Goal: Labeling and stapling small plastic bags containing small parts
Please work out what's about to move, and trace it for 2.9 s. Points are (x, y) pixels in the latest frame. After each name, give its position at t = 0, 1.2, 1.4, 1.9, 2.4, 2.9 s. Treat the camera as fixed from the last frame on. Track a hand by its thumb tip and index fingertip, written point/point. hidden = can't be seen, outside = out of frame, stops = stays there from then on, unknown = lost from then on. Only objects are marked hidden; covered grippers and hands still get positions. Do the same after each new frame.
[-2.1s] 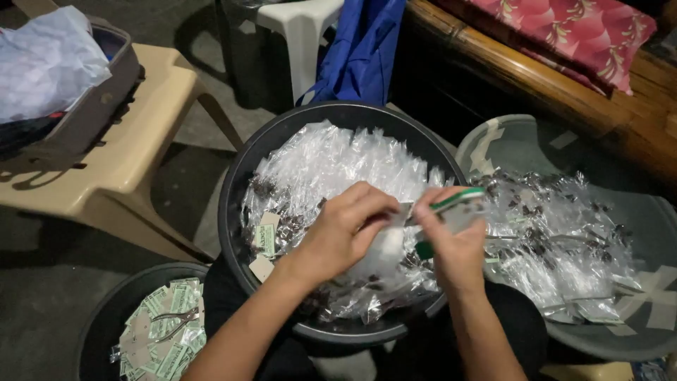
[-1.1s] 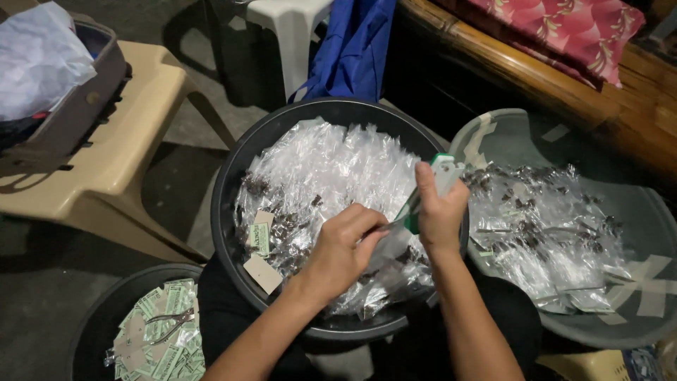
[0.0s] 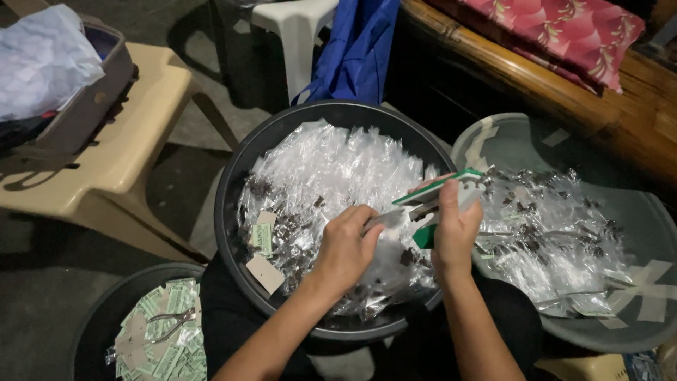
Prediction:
green and white stapler: (442, 201) (426, 201) (426, 202) (436, 207) (440, 221) (385, 281)
bunch of small clear plastic bags with label: (387, 252) (398, 265) (398, 265) (392, 255) (386, 251) (386, 251)
left hand: (384, 234)/(381, 225) (396, 247)/(394, 238) (393, 245)/(391, 238) (372, 235)/(374, 230) (391, 241)/(371, 205) (381, 209)/(382, 218)
right hand: (448, 180)/(429, 184) (410, 183)/(418, 207) (411, 184)/(418, 209) (439, 179)/(428, 193) (471, 195)/(436, 206) (387, 260)/(371, 249)

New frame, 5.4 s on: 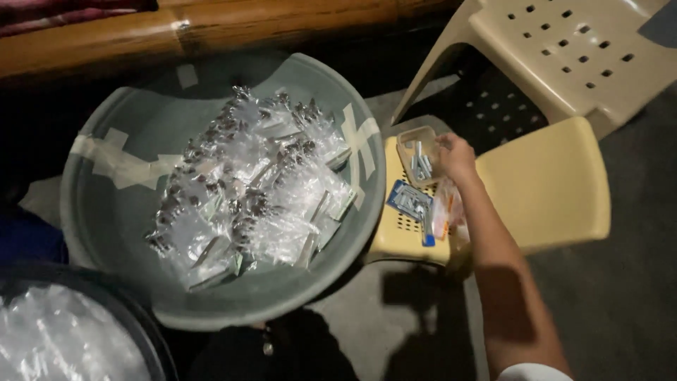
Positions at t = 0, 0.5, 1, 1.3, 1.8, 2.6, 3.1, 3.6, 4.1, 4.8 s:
strip of metal staples: (422, 162) (428, 162) (437, 163) (282, 248) outside outside outside hidden hidden hidden
right hand: (440, 147)/(437, 136) (425, 143)/(426, 147) (442, 159)/(438, 148) (304, 252)/(297, 234) outside outside outside outside outside outside

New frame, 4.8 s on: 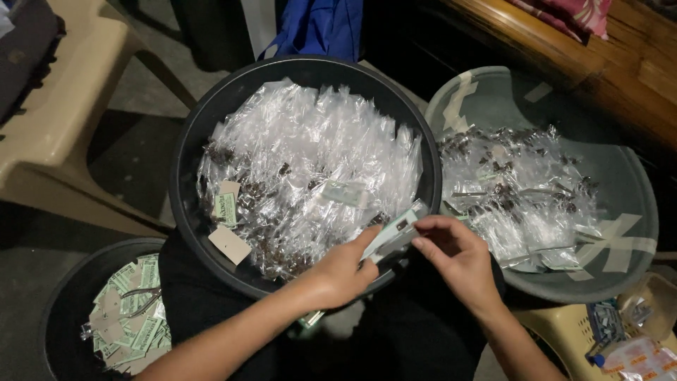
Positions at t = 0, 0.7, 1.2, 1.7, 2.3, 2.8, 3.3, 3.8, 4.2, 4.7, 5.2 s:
green and white stapler: (379, 249) (388, 234) (393, 236) (393, 234) (403, 230) (365, 242) (326, 231) (358, 246) (438, 230) (459, 188) (446, 201)
left hand: (372, 262)/(380, 228) (378, 259)/(379, 213) (383, 258)/(383, 217) (385, 249)/(382, 220) (395, 253)/(390, 221) (371, 244)/(363, 228) (317, 247)/(320, 231) (355, 232)/(350, 217) (424, 240)/(443, 208) (257, 234)/(254, 227) (333, 192)/(339, 182)
right hand: (413, 242)/(417, 228) (416, 231)/(420, 227) (422, 226)/(422, 217) (418, 225)/(423, 220) (423, 221)/(425, 227) (518, 238)/(524, 232) (667, 348)/(675, 345) (629, 270)/(634, 263) (476, 259)/(422, 234) (480, 179)/(458, 164) (423, 197)/(433, 184)

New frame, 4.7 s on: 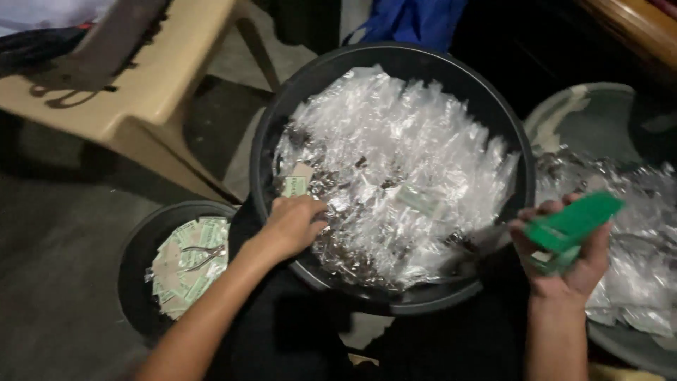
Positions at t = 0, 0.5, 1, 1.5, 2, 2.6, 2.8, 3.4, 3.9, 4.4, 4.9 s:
green and white stapler: (569, 228) (535, 233) (461, 203) (512, 201) (546, 210) (547, 223) (541, 223) (529, 181) (509, 182) (525, 184) (492, 180)
bunch of small clear plastic bags with label: (409, 223) (407, 224) (413, 224) (442, 225) (458, 230) (454, 245) (452, 244) (459, 249) (444, 240) (441, 236) (439, 242)
left hand: (323, 224)/(321, 216) (401, 194)/(409, 185) (404, 197)/(412, 197) (448, 194)/(451, 181) (489, 193)/(499, 180) (484, 240)/(504, 219) (484, 242)/(496, 211) (482, 226)/(483, 214) (448, 217)/(445, 205) (442, 211)/(437, 197) (450, 221)/(440, 205)
right hand: (604, 225)/(572, 199) (509, 223)/(522, 211) (438, 215)/(454, 204) (469, 212)/(485, 199) (488, 209)/(514, 200) (492, 208)/(526, 201) (489, 210)/(521, 204) (521, 154)/(508, 175) (505, 157)/(492, 179) (562, 156)/(512, 167) (491, 155)/(479, 171)

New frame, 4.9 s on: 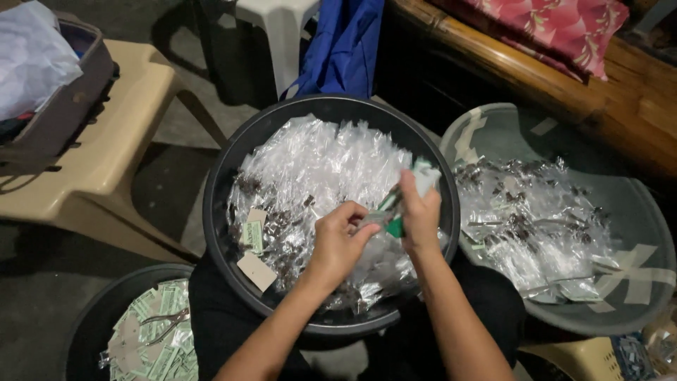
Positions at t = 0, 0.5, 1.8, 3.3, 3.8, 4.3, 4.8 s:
green and white stapler: (410, 193) (414, 199) (415, 214) (410, 215) (417, 217) (410, 223) (499, 201)
bunch of small clear plastic bags with label: (379, 254) (384, 265) (385, 263) (383, 273) (385, 266) (376, 263) (318, 256)
left hand: (384, 234)/(373, 222) (397, 247)/(387, 234) (386, 239)/(385, 230) (397, 254)/(385, 237) (382, 237)/(384, 234) (374, 233)/(373, 229) (290, 228)/(287, 222)
right hand: (403, 172)/(399, 188) (397, 180)/(403, 201) (402, 199)/(399, 213) (401, 197)/(403, 211) (399, 201)/(402, 204) (380, 212)/(396, 210) (468, 190)/(508, 196)

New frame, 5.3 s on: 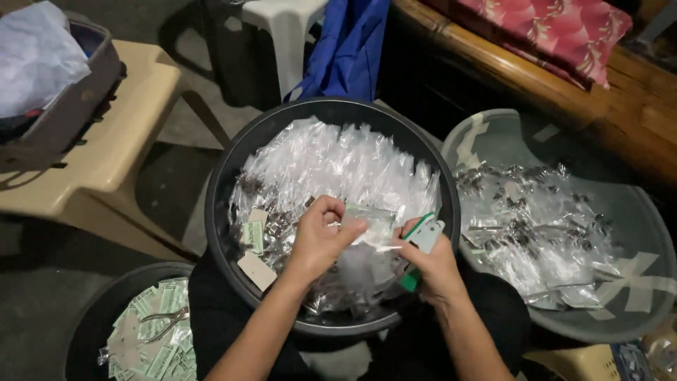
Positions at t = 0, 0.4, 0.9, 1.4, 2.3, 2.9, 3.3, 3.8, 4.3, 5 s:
green and white stapler: (421, 241) (421, 238) (405, 238) (404, 241) (544, 141) (480, 220) (480, 219) (480, 218) (467, 227) (407, 246)
bunch of small clear plastic bags with label: (368, 252) (368, 250) (367, 255) (360, 257) (474, 201) (507, 246) hidden hidden hidden hidden
green printed label card with tan back: (257, 271) (257, 271) (257, 271) (257, 271) (257, 271) (257, 271) (257, 271) (284, 281) (284, 233) (344, 213)
left hand: (362, 221)/(342, 208) (376, 231)/(350, 217) (353, 242)/(356, 226) (291, 171)/(303, 153) (342, 293)/(342, 281) (243, 264)/(244, 249) (256, 248)/(262, 252) (280, 283)/(284, 274) (268, 222)/(271, 240) (323, 217)/(325, 216)
right hand: (390, 240)/(404, 232) (391, 241)/(404, 232) (391, 238)/(399, 229) (380, 242)/(390, 232) (525, 157)/(530, 141) (482, 230)/(484, 214) unknown

